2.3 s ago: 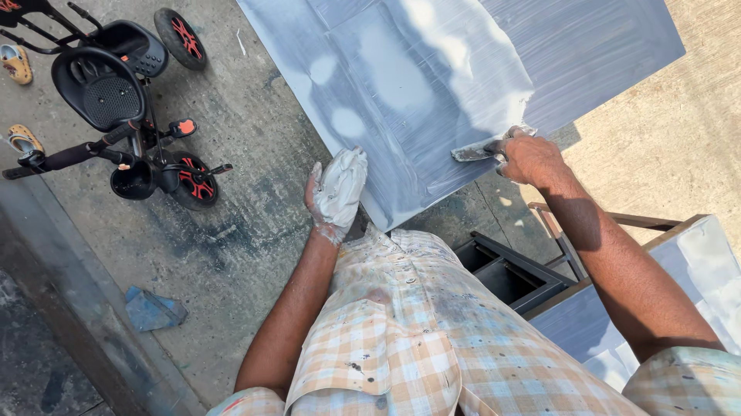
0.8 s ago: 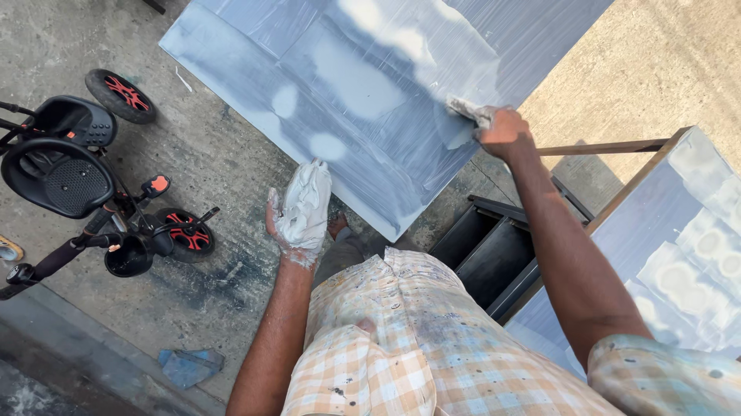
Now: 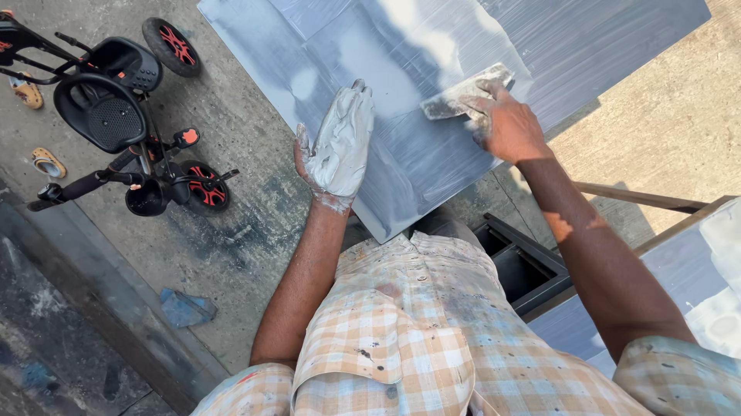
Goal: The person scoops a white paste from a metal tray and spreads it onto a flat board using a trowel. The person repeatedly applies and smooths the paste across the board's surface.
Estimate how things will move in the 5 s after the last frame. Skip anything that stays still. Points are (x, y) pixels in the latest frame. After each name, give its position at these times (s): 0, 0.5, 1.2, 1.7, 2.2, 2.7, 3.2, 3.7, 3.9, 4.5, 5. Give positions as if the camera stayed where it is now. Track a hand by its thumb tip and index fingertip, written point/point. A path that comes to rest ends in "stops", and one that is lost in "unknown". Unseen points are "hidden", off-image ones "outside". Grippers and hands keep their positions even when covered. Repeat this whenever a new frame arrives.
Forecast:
metal putty knife: (468, 96) (474, 135) (506, 90) outside (519, 19) outside (493, 3) (580, 57) (539, 41) (531, 21) outside
left hand: (298, 130)/(343, 97) (320, 188)/(348, 154) (475, 56)/(454, 58) (385, 45)/(380, 37) (250, 252)/(295, 237) (269, 227)/(292, 159) (339, 192)/(355, 145) (520, 59)/(499, 46) (474, 63)/(470, 48) (334, 206)/(336, 174) (352, 185)/(352, 156)
right hand: (475, 143)/(473, 96) (505, 154)/(492, 128) (536, 111)/(490, 95) outside (545, 74)/(515, 20) outside (534, 4)/outside (621, 94)/(586, 61) (565, 80)/(539, 42) (558, 65)/(529, 31) outside

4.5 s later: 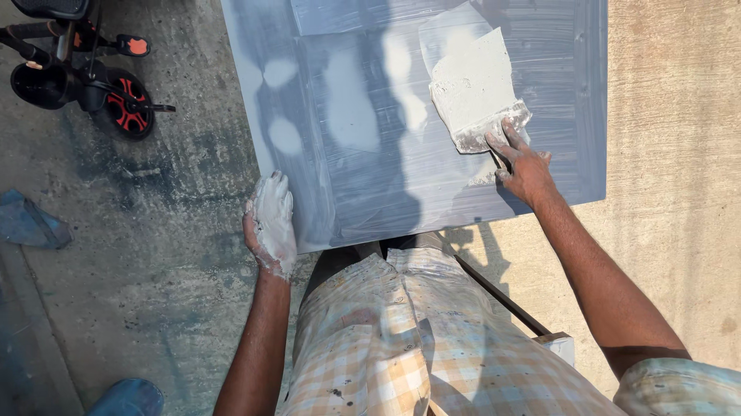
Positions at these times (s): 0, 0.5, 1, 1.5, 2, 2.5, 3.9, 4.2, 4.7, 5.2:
metal putty knife: (491, 132) (480, 70) (475, 97) (509, 209) (456, 191) (430, 25) (451, 67) (465, 169) (411, 196) (454, 194)
left hand: (245, 205)/(264, 174) (273, 194)/(288, 165) (336, 202)/(354, 185) (442, 180)/(434, 155) (420, 134)/(462, 125) (279, 201)/(306, 169) (285, 187)/(317, 158) (296, 204)/(327, 184) (355, 143)/(398, 124) (318, 173)/(345, 143)
right hand: (495, 177)/(486, 139) (501, 104)/(486, 75) (502, 115)/(491, 96) (522, 242)/(516, 214) (460, 233)/(463, 195) (459, 45)/(459, 18) (471, 94)/(467, 64) (482, 201)/(470, 174) (435, 241)/(417, 202) (531, 37)/(523, 6)

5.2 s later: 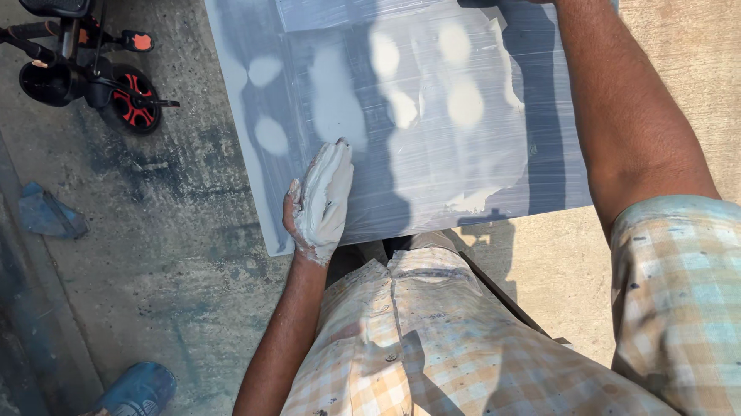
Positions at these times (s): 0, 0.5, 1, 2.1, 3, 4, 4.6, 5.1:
metal putty knife: (442, 199) (482, 196) (348, 228) (467, 173) (527, 32) (527, 7) (510, 68) (552, 181)
left hand: (294, 181)/(325, 148) (288, 182)/(323, 161) (273, 176)/(318, 147) (400, 182)/(413, 157) (416, 118)/(378, 112) (393, 170)/(374, 156) (387, 189)/(371, 177) (493, 150)/(480, 128)
right hand: (531, 31)/outside (482, 224)/(492, 202) (370, 267)/(357, 235) (475, 208)/(470, 167) (563, 74)/(546, 32) (540, 48)/(527, 12) (537, 86)/(523, 66) (571, 219)/(558, 184)

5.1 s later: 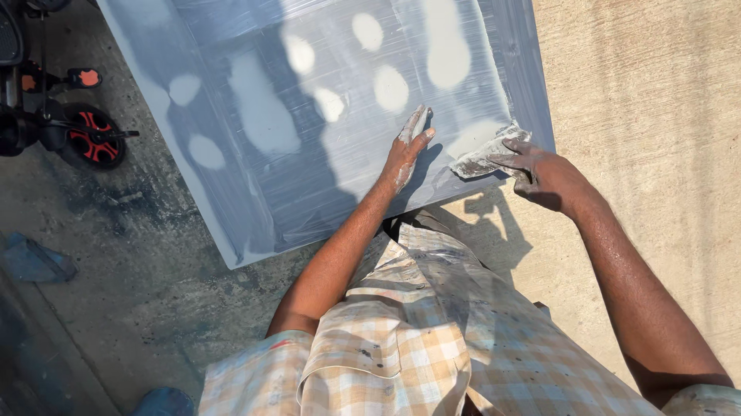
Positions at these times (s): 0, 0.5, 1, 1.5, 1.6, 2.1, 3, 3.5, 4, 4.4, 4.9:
metal putty knife: (491, 156) (436, 170) outside (467, 159) (444, 173) (399, 201) (487, 193) (496, 177) (496, 135) (626, 86) (535, 138)
left hand: (426, 136)/(418, 116) (388, 118)/(428, 99) (293, 179)/(322, 157) (337, 192)/(349, 173) (360, 189)/(363, 170) (352, 154)/(398, 136) (366, 192)/(390, 176) (403, 169)/(425, 160) (498, 76)/(472, 87) (495, 78)/(501, 11) (443, 173)/(445, 109)
right hand: (516, 190)/(497, 159) (455, 216)/(440, 174) (510, 7)/outside (448, 188)/(468, 163) (436, 198)/(449, 179) (414, 241)/(401, 200) (493, 235)/(489, 190) (500, 231)/(496, 186) (529, 150)/(502, 142) (701, 102)/(638, 81) (586, 149)/(538, 134)

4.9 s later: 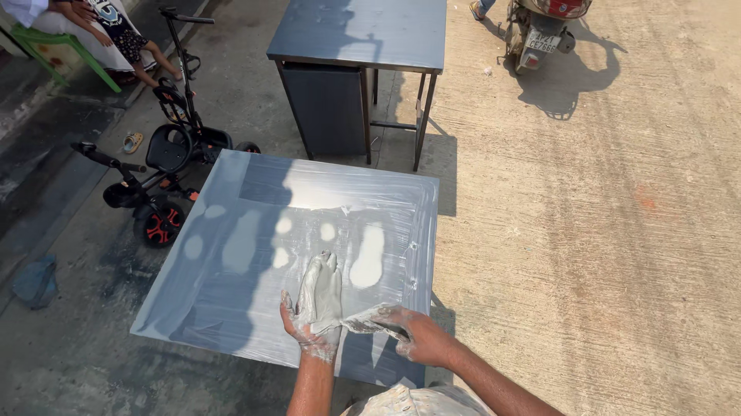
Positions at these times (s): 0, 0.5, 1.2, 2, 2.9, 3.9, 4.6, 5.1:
metal putty knife: (368, 320) (393, 337) (408, 358) (418, 313) (442, 266) (445, 232) (454, 203) (472, 200)
left hand: (281, 295)/(315, 267) (367, 358)/(358, 338) outside outside (408, 310)/(406, 293) (387, 365)/(376, 361) (392, 410)/(381, 388) outside
right hand: (402, 349)/(372, 318) (425, 352)/(396, 332) (446, 369)/(409, 365) (450, 321)/(420, 318) (472, 277)/(443, 262) (478, 245)/(445, 237) (483, 211)/(454, 205) (498, 199)/(472, 199)

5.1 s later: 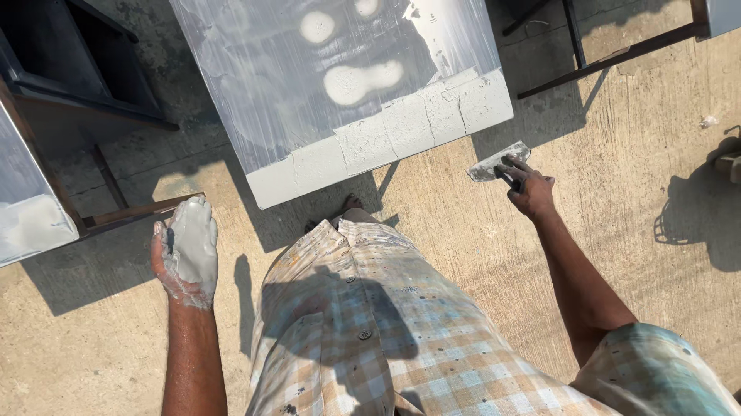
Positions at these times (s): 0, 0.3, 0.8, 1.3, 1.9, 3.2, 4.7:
metal putty knife: (499, 164) (362, 170) (261, 182) (362, 141) (525, 83) (419, 152) (383, 133)
left hand: (153, 228)/(186, 199) (151, 267)/(174, 237) (158, 345)/(174, 314) (268, 257)/(281, 232) (435, 164)/(432, 162) (212, 302)/(227, 251) (161, 104)/(210, 94)
right hand: (513, 192)/(499, 164) (404, 196)/(372, 185) (297, 183)/(280, 190) (390, 161)/(389, 152) (549, 98)/(531, 93) (434, 182)/(424, 152) (376, 155)/(397, 141)

